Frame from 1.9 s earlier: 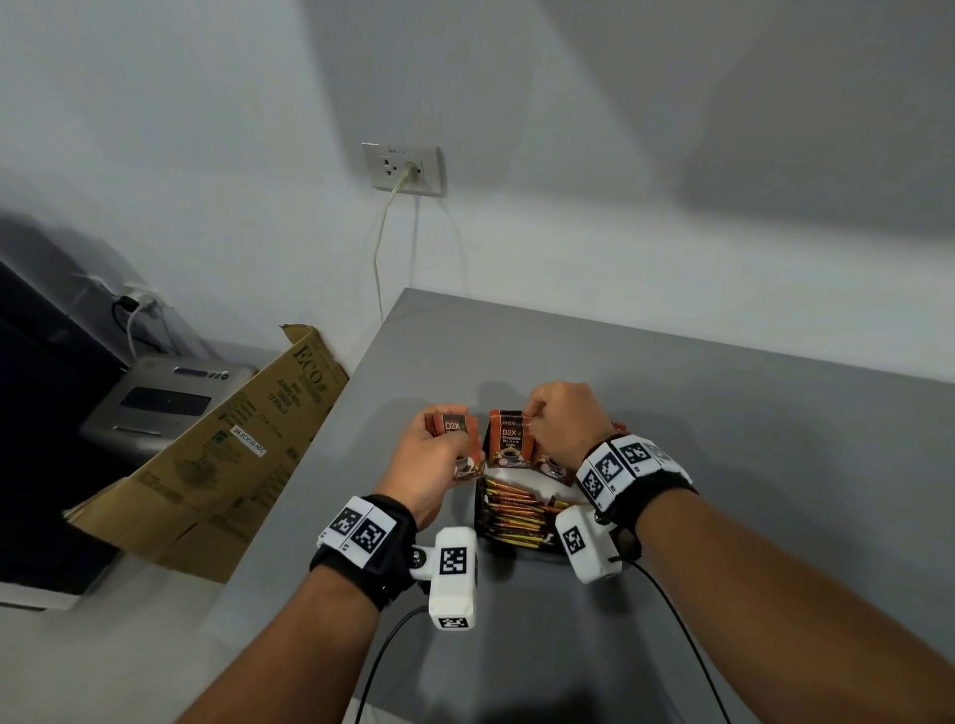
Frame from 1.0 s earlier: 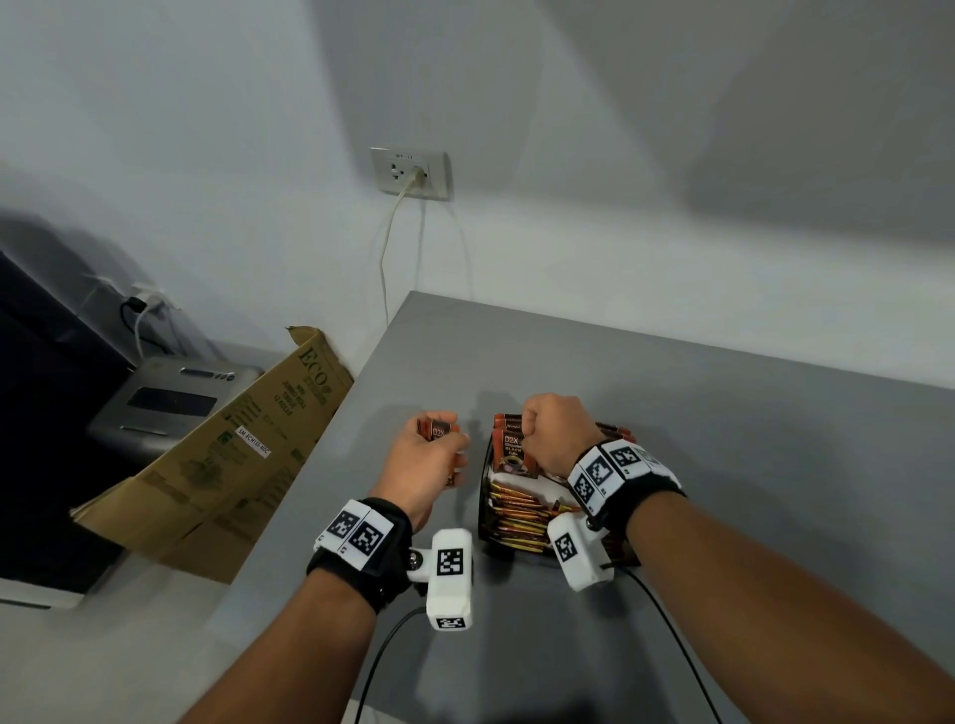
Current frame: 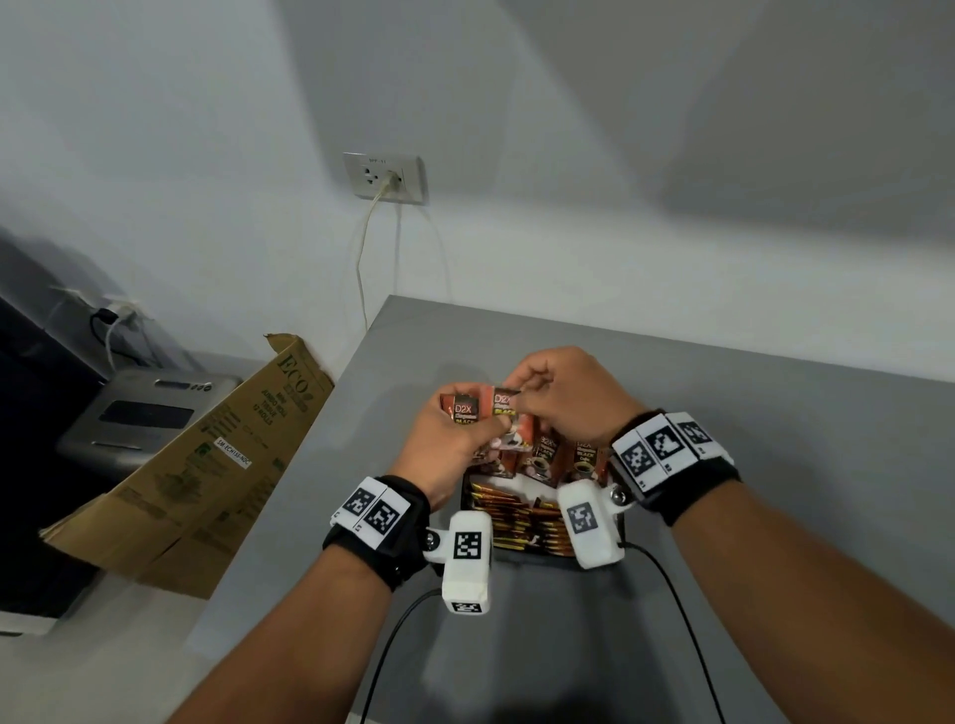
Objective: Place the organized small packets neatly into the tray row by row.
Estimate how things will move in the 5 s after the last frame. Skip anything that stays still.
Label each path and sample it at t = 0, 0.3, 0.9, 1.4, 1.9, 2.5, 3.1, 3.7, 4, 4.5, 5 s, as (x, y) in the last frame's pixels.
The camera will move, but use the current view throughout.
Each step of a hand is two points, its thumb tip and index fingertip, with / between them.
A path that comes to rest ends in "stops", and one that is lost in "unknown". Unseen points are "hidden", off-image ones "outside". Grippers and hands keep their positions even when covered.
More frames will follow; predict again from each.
stack of orange coffee packets: (466, 409) (456, 425) (448, 439) (462, 438) (495, 411) (491, 427) (516, 427) (482, 435) (498, 441) (497, 452) (490, 454)
orange coffee packet: (509, 417) (548, 452) (542, 453) (540, 450) (544, 456) (544, 456) (544, 456) (544, 456) (544, 456) hidden hidden
orange coffee packet: hidden hidden hidden hidden (580, 414) (586, 463) (593, 469) hidden hidden hidden hidden
orange coffee packet: hidden hidden hidden hidden hidden hidden (563, 433) (584, 467) (584, 475) hidden hidden
left hand: (507, 425)/(491, 398) (479, 429)/(473, 410) (474, 447)/(474, 429) (474, 455)/(483, 426) (526, 416)/(516, 397) (505, 453)/(511, 420) (556, 448)/(541, 416) (498, 448)/(500, 431) (500, 447)/(508, 428) (450, 440)/(448, 424) (444, 456)/(444, 447)
right hand: (513, 400)/(507, 394) (563, 441)/(557, 439) (566, 446)/(574, 437) (569, 436)/(572, 436) (605, 400)/(599, 395) (608, 448)/(596, 451) (578, 434)/(571, 421) (600, 458)/(593, 451) (570, 434)/(570, 425) (515, 440)/(502, 441) (520, 438)/(498, 443)

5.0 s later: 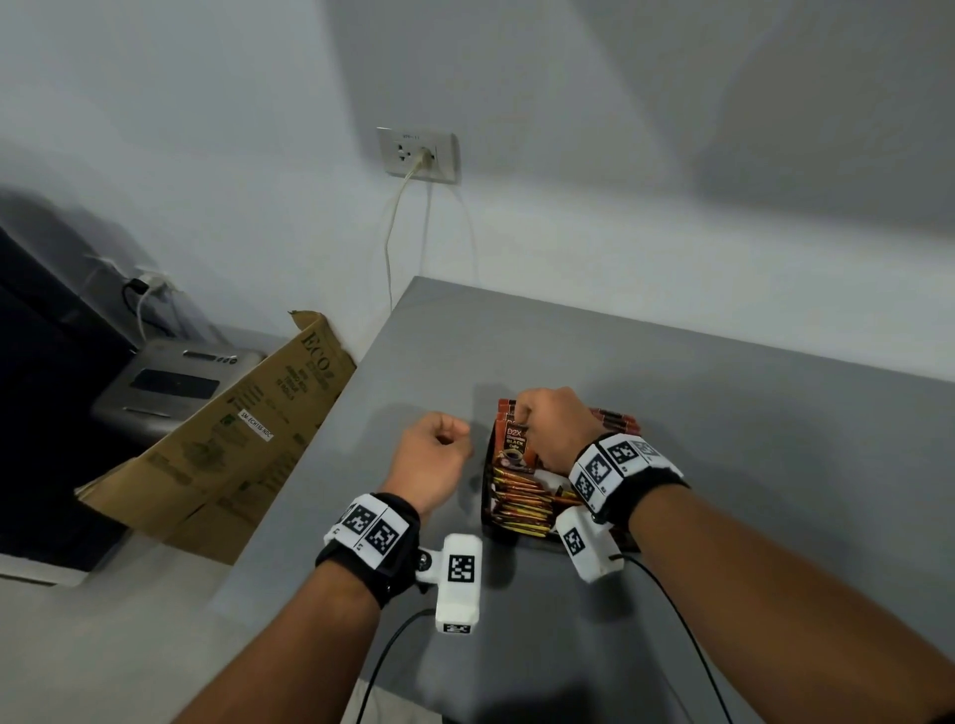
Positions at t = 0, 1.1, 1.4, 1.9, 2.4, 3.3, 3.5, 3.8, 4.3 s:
bunch of orange coffee packets: hidden (511, 472) (519, 472) (534, 464) (550, 413) (559, 437) (560, 431) (562, 418) (554, 414)
left hand: (467, 439)/(468, 430) (511, 484)/(499, 456) (506, 475)/(521, 459) (506, 456)/(515, 461) (495, 422)/(504, 423) (573, 430)/(591, 414) (571, 425)/(573, 389) (571, 420)/(576, 391) (571, 417)/(564, 377)
right hand: (544, 426)/(521, 429) (522, 481)/(518, 472) (525, 484)/(518, 467) (566, 477)/(559, 472) (589, 402)/(592, 376) (542, 478)/(530, 396) (543, 473)/(528, 390) (551, 442)/(549, 375) (580, 453)/(569, 429)

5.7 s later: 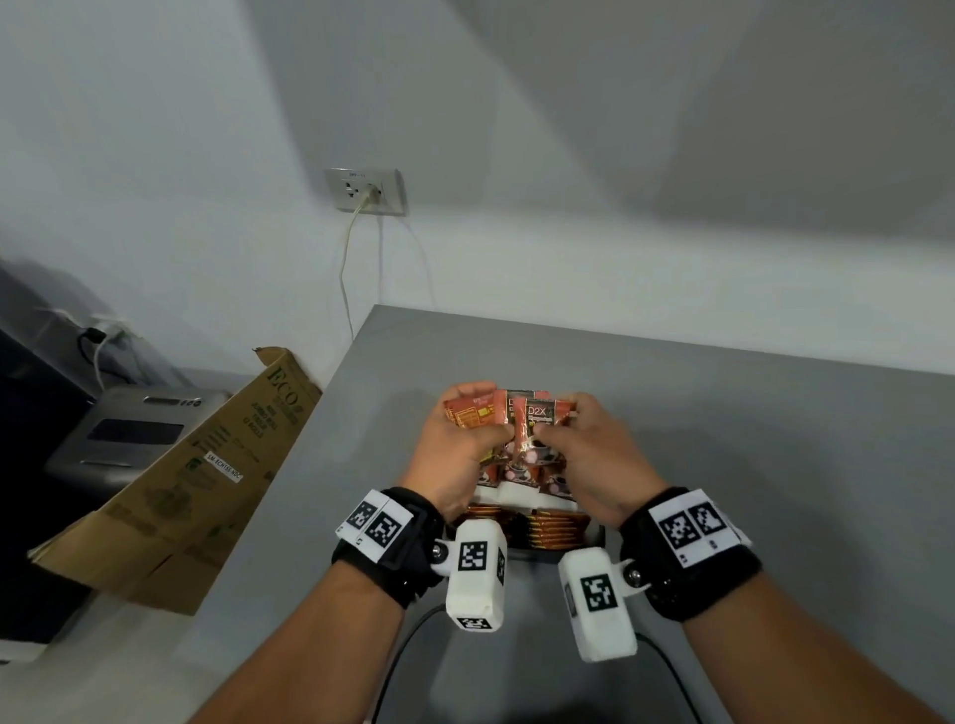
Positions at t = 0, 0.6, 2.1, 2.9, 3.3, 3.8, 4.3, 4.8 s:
bunch of orange coffee packets: (500, 418) (510, 429) (506, 433) (516, 438) (502, 450) (504, 450) (441, 416) (414, 449)
orange coffee packet: hidden hidden hidden hidden hidden hidden (525, 408) (520, 455)
left hand: (513, 434)/(496, 390) (487, 395)/(488, 398) (486, 427)/(486, 418) (490, 408)/(506, 408) (523, 451)/(538, 435) (524, 455)/(529, 419) (477, 411)/(457, 389) (439, 444)/(431, 426)
right hand: (537, 428)/(537, 407) (537, 416)/(523, 406) (556, 416)/(533, 407) (530, 448)/(524, 412) (494, 514)/(486, 393) (491, 507)/(477, 406) (555, 398)/(547, 398) (549, 447)/(537, 451)

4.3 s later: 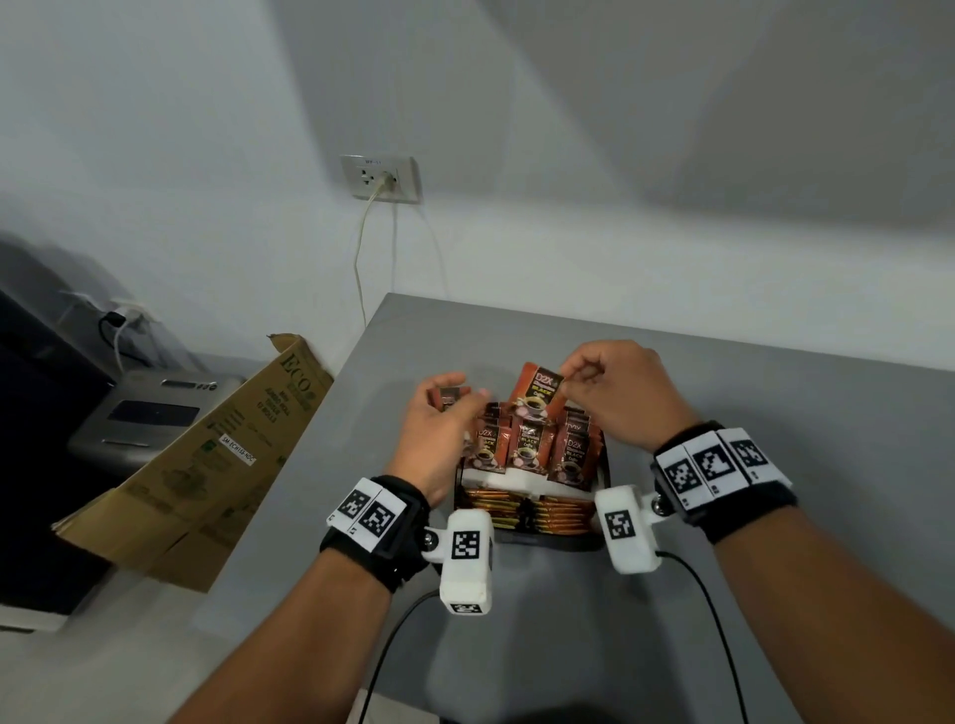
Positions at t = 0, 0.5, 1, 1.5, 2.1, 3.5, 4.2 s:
bunch of orange coffee packets: (452, 400) (424, 432) (461, 429) (472, 415) (462, 424) (484, 416) (485, 413)
orange coffee packet: (536, 394) (529, 442) (532, 452) hidden hidden hidden hidden
orange coffee packet: hidden hidden hidden (548, 451) (533, 457) stops
left hand: (488, 396)/(468, 374) (449, 428)/(442, 410) (484, 455)/(471, 414) (495, 419)/(488, 401) (487, 432)/(481, 414) (496, 441)/(503, 410) (515, 427)/(502, 402)
right hand: (565, 385)/(557, 384) (558, 435)/(545, 438) (553, 417)/(546, 418) (564, 443)/(566, 439) (553, 446)/(561, 444) (594, 450)/(583, 449) (530, 412)/(521, 413)

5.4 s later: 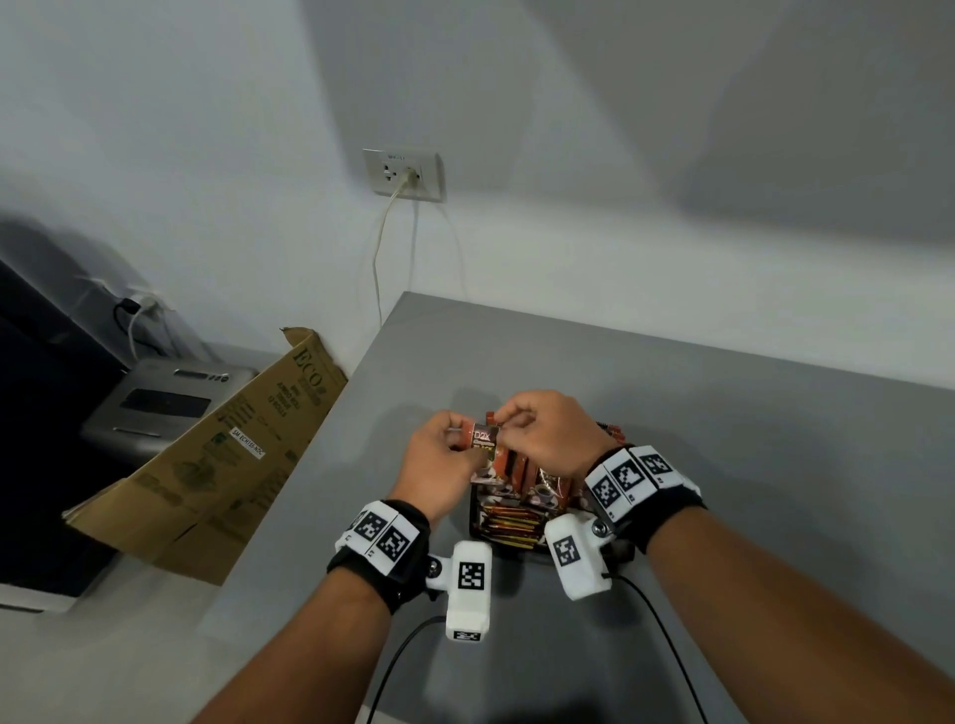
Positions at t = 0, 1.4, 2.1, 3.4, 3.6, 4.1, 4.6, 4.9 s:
bunch of orange coffee packets: hidden (506, 497) (508, 482) (544, 437) (522, 451) (510, 423) (527, 435) (518, 423)
orange coffee packet: hidden hidden hidden (572, 418) (561, 439) (587, 434) (580, 440) (597, 418)
left hand: (483, 461)/(479, 436) (492, 514)/(498, 476) (482, 472)/(492, 472) (544, 435)/(543, 410) (522, 418)/(535, 411) (516, 412)/(514, 402) (535, 447)/(542, 410) (528, 430)/(520, 408)
right hand: (504, 435)/(495, 429) (519, 497)/(514, 496) (560, 512)/(549, 499) (578, 413)/(583, 412) (582, 442)/(567, 433) (588, 442)/(589, 430) (565, 448)/(555, 429) (597, 418)/(582, 404)

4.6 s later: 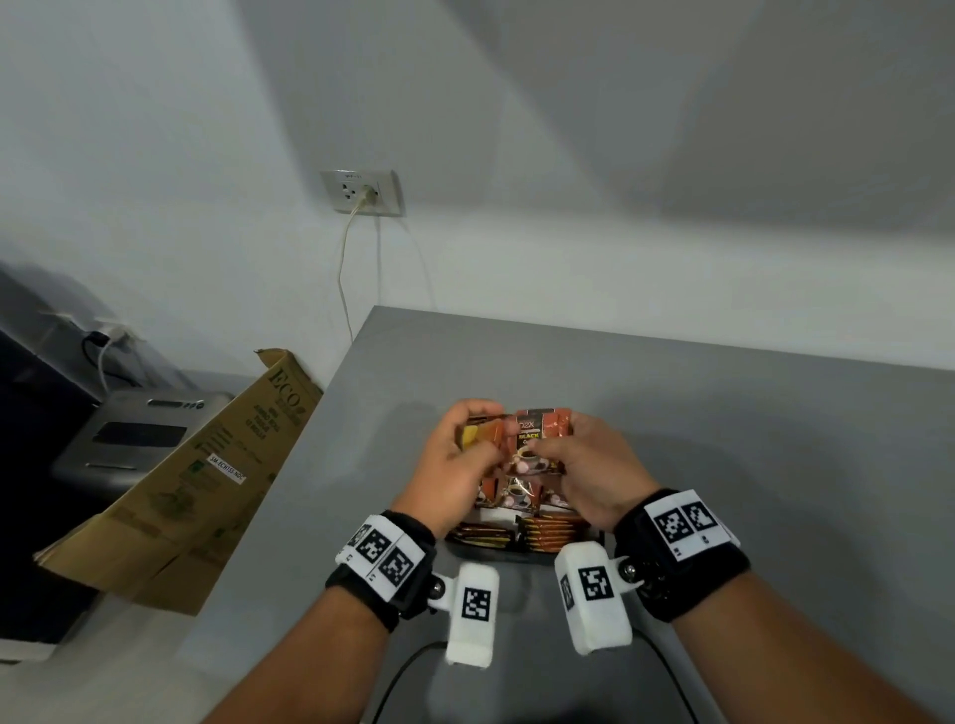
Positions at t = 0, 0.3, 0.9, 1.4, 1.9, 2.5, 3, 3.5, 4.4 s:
bunch of orange coffee packets: (489, 436) (481, 426) (479, 435) (479, 448) (481, 425) (504, 438) (501, 453) (461, 415) (484, 441)
orange coffee packet: (542, 437) (556, 414) (560, 427) (537, 435) (554, 426) hidden hidden (528, 421) hidden
left hand: (498, 447)/(503, 411) (491, 431)/(483, 410) (491, 438)/(474, 405) (480, 428)/(500, 408) (481, 433)/(474, 411) (519, 440)/(538, 432) (511, 441)/(517, 405) (493, 407)/(479, 391) (514, 470)/(495, 429)
right hand: (528, 446)/(518, 429) (555, 414)/(541, 402) (558, 427)/(550, 413) (538, 434)/(520, 415) (559, 432)/(557, 418) (499, 455)/(510, 379) (484, 497)/(469, 409) (541, 409)/(538, 399) (507, 442)/(500, 436)

